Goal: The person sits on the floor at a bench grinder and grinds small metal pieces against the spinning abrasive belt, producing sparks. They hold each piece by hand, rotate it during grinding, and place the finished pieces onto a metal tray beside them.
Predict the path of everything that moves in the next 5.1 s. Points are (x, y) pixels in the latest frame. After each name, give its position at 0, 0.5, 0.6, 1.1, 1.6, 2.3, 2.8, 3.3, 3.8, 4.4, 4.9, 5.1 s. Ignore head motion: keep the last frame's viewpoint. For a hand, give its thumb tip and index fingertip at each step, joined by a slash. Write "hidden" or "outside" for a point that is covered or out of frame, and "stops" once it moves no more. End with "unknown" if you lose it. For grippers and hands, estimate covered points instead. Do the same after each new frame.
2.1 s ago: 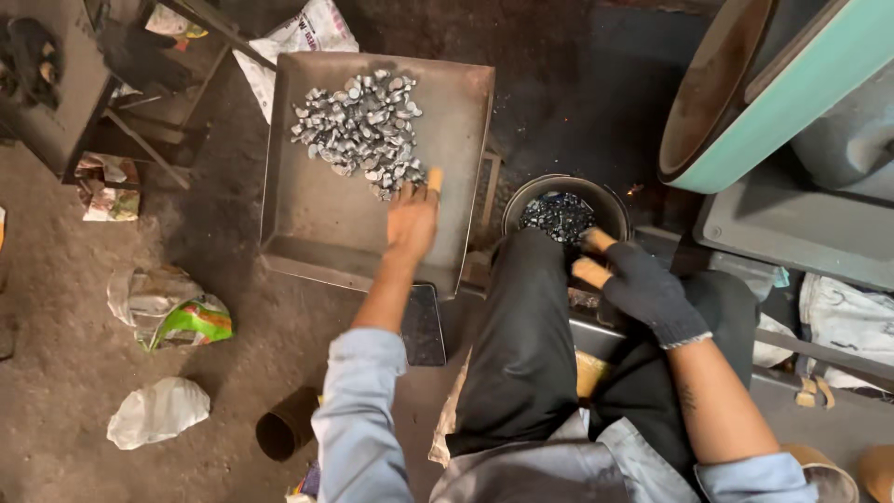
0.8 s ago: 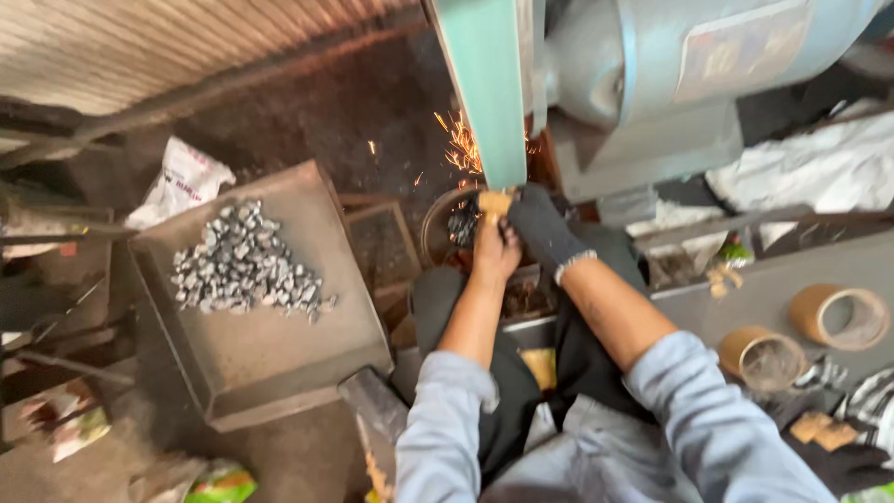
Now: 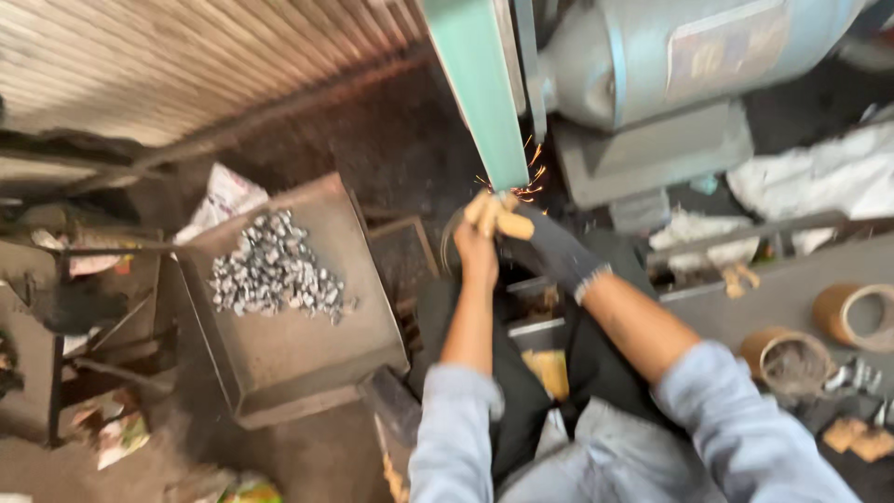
small shiny metal piece: (501, 196) (525, 227) (524, 197) (520, 205) (492, 196) hidden hidden hidden hidden hidden hidden hidden
small shiny metal piece: hidden hidden hidden hidden hidden hidden (539, 242) (517, 226) (528, 235) (528, 232) (516, 201) (522, 204)
left hand: (496, 205)/(489, 189) (543, 249)/(540, 242) (538, 228)/(537, 218) (524, 217)/(519, 211) (481, 191)/(481, 180) (389, 286)/(373, 274) (546, 261)/(557, 264) (516, 237)/(524, 236) (532, 242)/(516, 218) (539, 259)/(532, 248) (530, 226)/(529, 218) (528, 221)/(519, 213)
right hand: (503, 215)/(488, 207) (524, 239)/(525, 227) (527, 220)/(522, 222) (507, 218)/(519, 209) (493, 211)/(486, 207) (486, 300)/(485, 269) (547, 260)/(522, 255) (506, 248)/(500, 237) (534, 213)/(516, 219) (521, 246)/(519, 236) (509, 207)/(512, 214) (509, 213)/(518, 206)

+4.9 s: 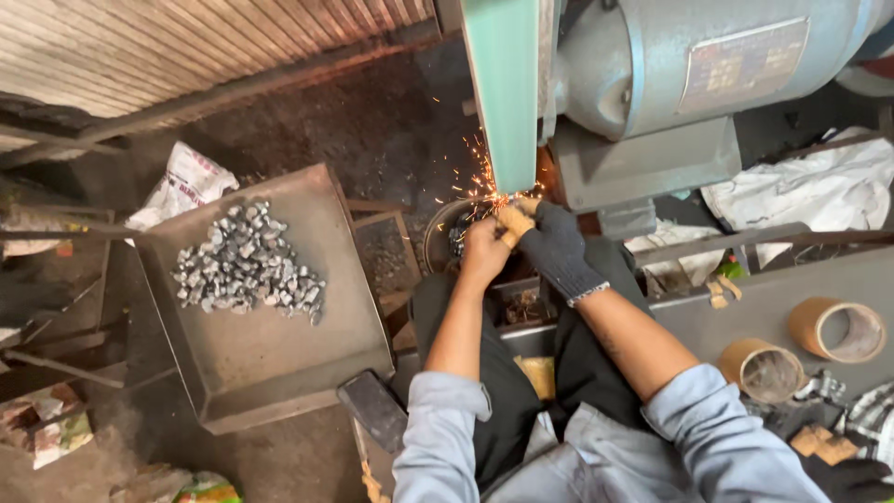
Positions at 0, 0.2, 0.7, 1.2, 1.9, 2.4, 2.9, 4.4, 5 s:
small shiny metal piece: (508, 201) (515, 205) (491, 194) hidden hidden hidden hidden hidden hidden
small shiny metal piece: hidden hidden hidden hidden (522, 264) (514, 200) (532, 231) (517, 206) (482, 199)
left hand: (519, 226)/(518, 218) (519, 222)/(510, 213) (482, 180)/(479, 166) (279, 255)/(268, 257) (530, 273)/(538, 274) (499, 200)/(509, 203) (513, 253)/(500, 230) (517, 223)/(514, 213) (468, 184)/(469, 175)
right hand: (504, 208)/(506, 215) (504, 214)/(512, 207) (488, 217)/(477, 196) (491, 277)/(496, 244) (536, 274)/(516, 270) (486, 208)/(488, 212) (515, 252)/(519, 240) (505, 216)/(510, 213) (481, 243)/(472, 206)

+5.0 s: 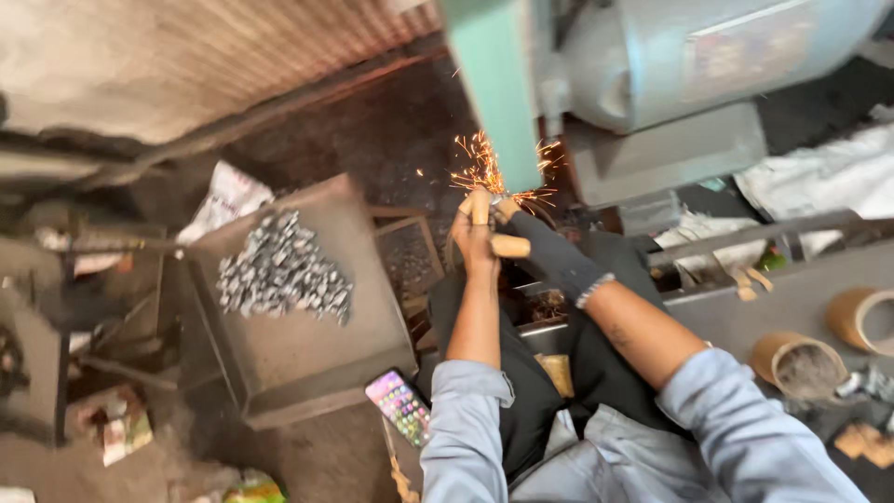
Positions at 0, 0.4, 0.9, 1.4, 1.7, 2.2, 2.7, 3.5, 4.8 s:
small shiny metal piece: hidden hidden (494, 267) (532, 200) (521, 204) (547, 227) (486, 211) (527, 199) hidden
left hand: (482, 185)/(483, 176) (356, 312)/(316, 305) (484, 271)/(474, 250) (531, 216)/(546, 218) (517, 214)/(524, 210) (539, 256)/(524, 234) (483, 219)/(481, 206) (536, 222)/(530, 215) (446, 392)/(400, 388)
right hand: (495, 242)/(486, 206) (498, 284)/(499, 250) (508, 294)/(500, 267) (526, 239)/(519, 226) (506, 220)/(504, 216) (538, 236)/(529, 236) (496, 237)/(483, 219) (521, 209)/(520, 212) (527, 310)/(525, 273)

